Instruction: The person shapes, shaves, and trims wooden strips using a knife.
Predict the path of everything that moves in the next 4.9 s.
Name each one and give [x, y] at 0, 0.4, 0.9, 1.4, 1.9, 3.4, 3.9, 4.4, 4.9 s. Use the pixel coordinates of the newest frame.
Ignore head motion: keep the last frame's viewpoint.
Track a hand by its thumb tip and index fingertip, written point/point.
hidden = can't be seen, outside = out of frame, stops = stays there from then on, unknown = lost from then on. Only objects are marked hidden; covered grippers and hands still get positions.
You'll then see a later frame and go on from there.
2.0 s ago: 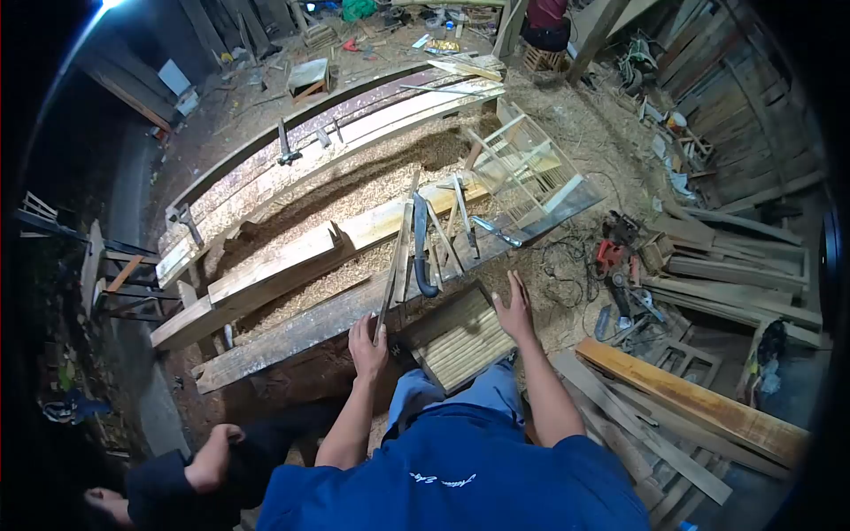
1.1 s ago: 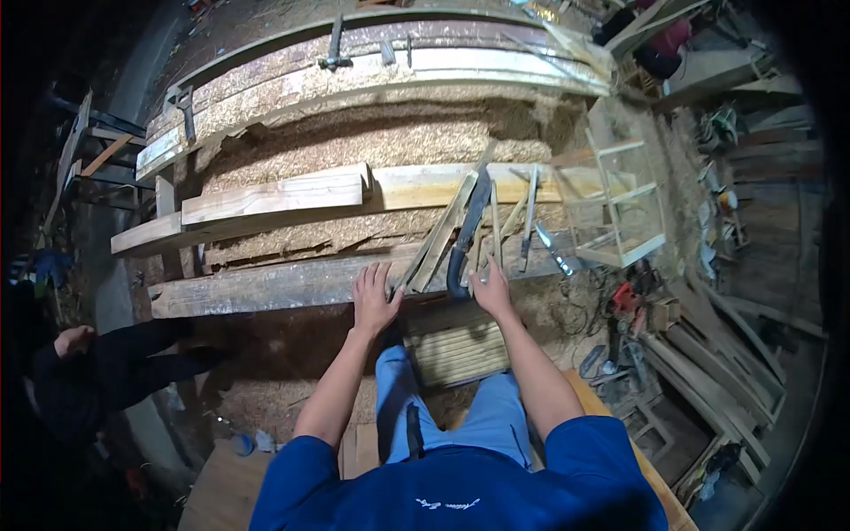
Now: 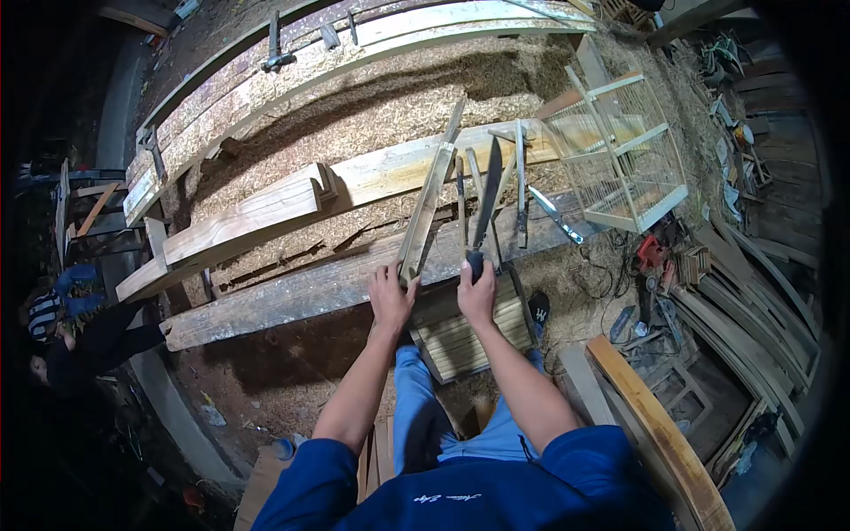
black-handled machete: [487, 206] [509, 227] [497, 250] [506, 263] [485, 290] [439, 303] [446, 320] [468, 334] [459, 324]
wide bamboo strip: [426, 212] [417, 206] [404, 218] [395, 235] [424, 280] [431, 284] [446, 296] [446, 287] [456, 270]
left hand: [416, 280]/[397, 259] [407, 274]/[399, 269] [383, 284]/[377, 278] [344, 280]/[344, 276] [397, 304]/[399, 287] [417, 306]/[428, 293] [400, 362]/[404, 231] [525, 295]/[559, 169] [520, 284]/[552, 169]
right hand: [465, 263]/[475, 264] [492, 279]/[496, 285] [504, 291]/[497, 303] [524, 333]/[509, 337] [502, 356]/[490, 361] [470, 388]/[481, 385] [476, 395]/[487, 390] [480, 385]/[488, 384] [478, 374]/[481, 373]

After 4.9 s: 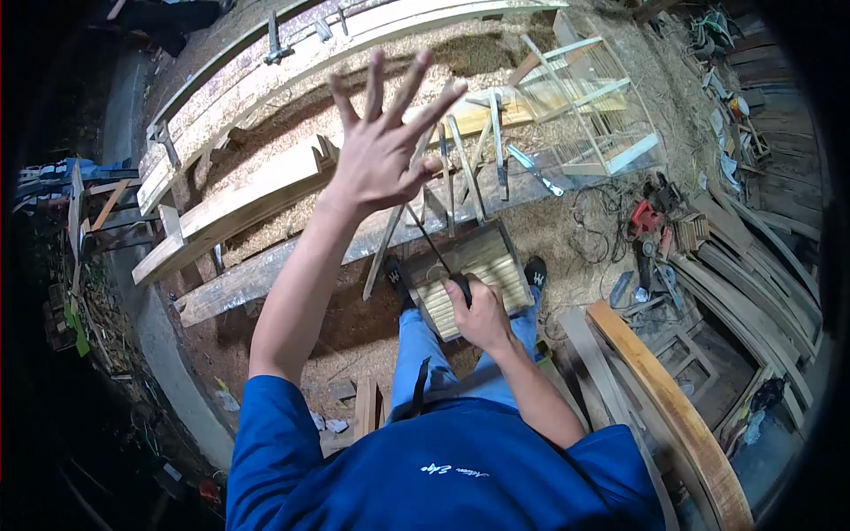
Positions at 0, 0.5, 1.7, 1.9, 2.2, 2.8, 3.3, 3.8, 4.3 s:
black-handled machete: [430, 242] [421, 217] [424, 211] [423, 210] [425, 200] [470, 174] [432, 219] [424, 212] [439, 208]
wide bamboo strip: [430, 203] [433, 200] [427, 210] [427, 210] [427, 205] [392, 196] [382, 225] [394, 232] [398, 230]
left hand: [445, 165]/[462, 89] [393, 235]/[388, 208] [409, 215]/[413, 203] [409, 213]/[411, 201] [411, 203]/[413, 191] [366, 210]/[358, 197] [355, 261]/[350, 247] [374, 293]/[370, 273] [376, 284]/[369, 268]
right hand: [449, 283]/[455, 288] [451, 276]/[458, 289] [448, 277]/[460, 289] [447, 274]/[458, 286] [450, 261]/[457, 275] [485, 267]/[467, 280] [439, 260]/[440, 275] [428, 251]/[432, 259] [432, 247]/[437, 257]

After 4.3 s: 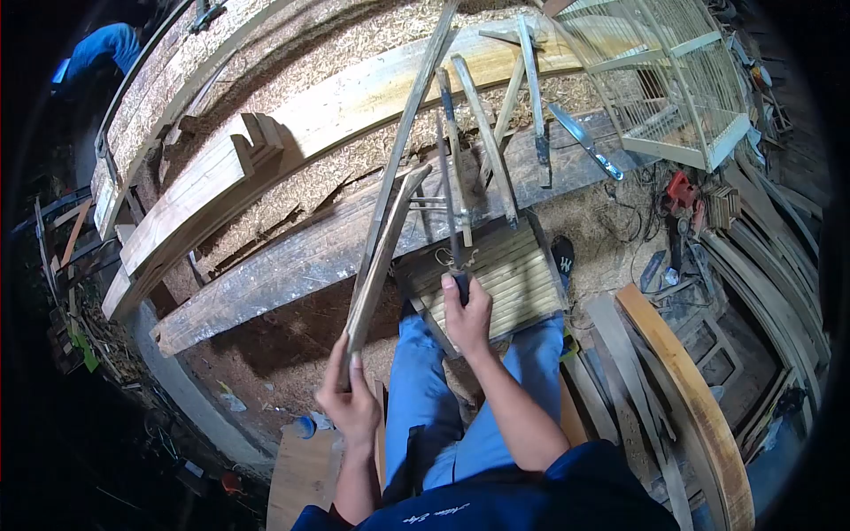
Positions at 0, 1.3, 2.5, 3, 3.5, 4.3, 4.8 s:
black-handled machete: [449, 210] [607, 140] [625, 143] [596, 90] [485, 65] [334, 263] [355, 255]
wide bamboo strip: [382, 259] [418, 227] [465, 294] [429, 273] [357, 285] [338, 327] [337, 299]
left hand: [356, 357]/[342, 333] [308, 250]/[321, 235] [431, 263]/[439, 242] [366, 303]/[339, 276] [361, 324]/[319, 301] [328, 340]/[305, 318] [334, 318]/[303, 307]
right hand: [442, 278]/[449, 289] [559, 205]/[552, 193] [510, 319]/[527, 313] [446, 280]/[451, 280] [383, 333]/[414, 306] [416, 416]/[432, 406] [421, 389]/[429, 398]

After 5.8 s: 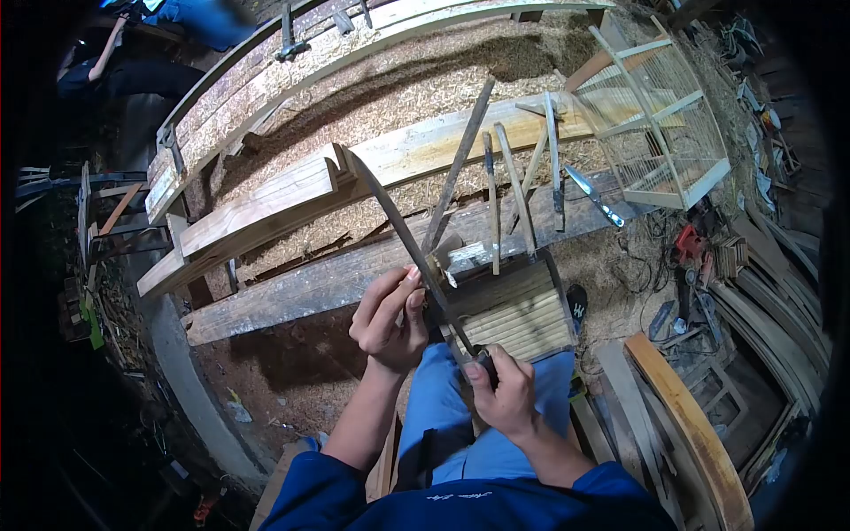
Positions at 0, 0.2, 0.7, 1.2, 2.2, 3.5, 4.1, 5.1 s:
black-handled machete: [420, 259] [432, 262] [435, 262] [437, 265] [439, 258] [459, 269] [466, 277] [476, 275]
wide bamboo strip: [436, 263] [433, 261] [424, 254] [426, 257] [449, 274] [455, 285] [445, 276] [437, 262]
left hand: [416, 284]/[413, 272] [409, 281]/[401, 268] [394, 283]/[384, 266] [389, 276]/[381, 263] [433, 299]/[420, 286] [457, 319]/[425, 299] [444, 295]/[415, 286] [435, 289]/[405, 276]
right hand: [465, 364]/[480, 360] [466, 335]/[477, 344] [459, 338]/[470, 348] [460, 336]/[473, 345] [467, 331]/[477, 343] [473, 330]/[479, 340] [476, 323]/[478, 341] [485, 316]/[486, 334]

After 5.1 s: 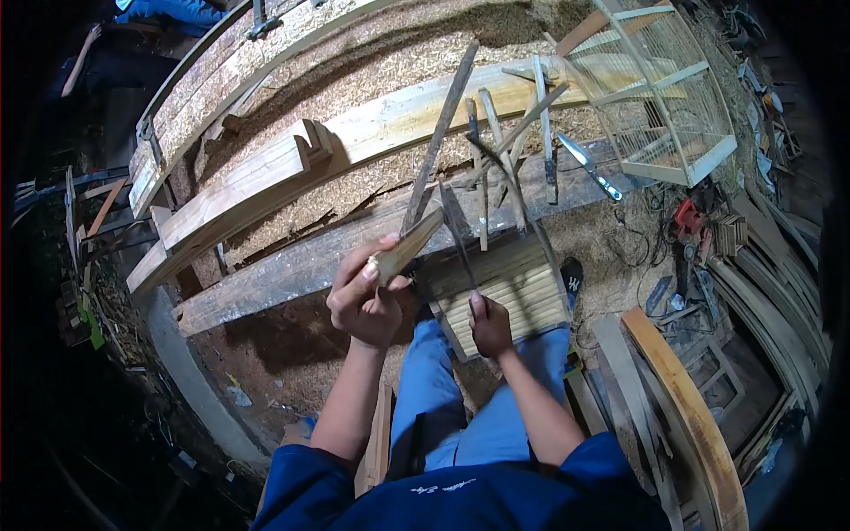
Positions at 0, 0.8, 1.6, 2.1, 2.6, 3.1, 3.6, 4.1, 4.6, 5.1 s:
black-handled machete: [462, 252] [481, 258] [395, 270] [411, 265] [429, 280] [423, 269] [432, 264] [469, 303] [466, 288] [466, 284]
wide bamboo strip: [405, 248] [386, 242] [425, 273] [436, 286] [439, 299] [436, 292] [462, 291] [458, 286] [459, 280] [447, 272]
left hand: [405, 279]/[368, 266] [340, 268]/[322, 257] [390, 280]/[386, 272] [407, 296]/[412, 287] [413, 295]/[423, 288] [413, 293]/[421, 283] [384, 298]/[377, 289] [495, 268]/[529, 99] [479, 240]/[498, 83] [480, 182]/[482, 100]
right hand: [472, 296]/[473, 316] [497, 327]/[493, 345] [451, 378]/[470, 371] [468, 386]/[494, 381] [483, 402]/[501, 398] [481, 386]/[503, 387] [488, 379]/[512, 378] [493, 370]/[519, 368] [490, 341]/[509, 337] [486, 323]/[512, 323]

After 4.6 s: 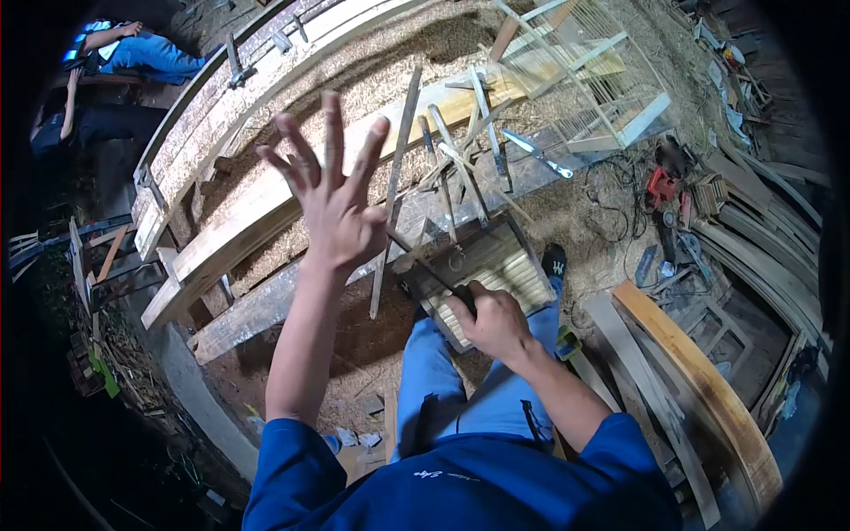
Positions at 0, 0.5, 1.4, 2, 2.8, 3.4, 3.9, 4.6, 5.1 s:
black-handled machete: [422, 263] [424, 262] [451, 272] [425, 247] [432, 241] [414, 209] [468, 210] [507, 213] [403, 239]
wide bamboo strip: [412, 255] [404, 252] [452, 306] [403, 272] [410, 268] [488, 179] [488, 179] [464, 193] [439, 191]
left hand: [386, 208]/[387, 117] [403, 179]/[401, 123] [433, 218]/[428, 181] [393, 177]/[389, 139] [409, 164]/[408, 135] [380, 192]/[369, 169] [424, 223]/[420, 216] [443, 231]/[441, 231] [426, 267]/[434, 265]
right hand: [447, 301]/[467, 300] [443, 289]/[469, 289] [467, 296]/[489, 290] [441, 267]/[464, 266] [440, 259]/[459, 257] [440, 243]/[457, 246] [473, 249]/[485, 255] [510, 263]/[515, 271] [457, 289]/[465, 264]

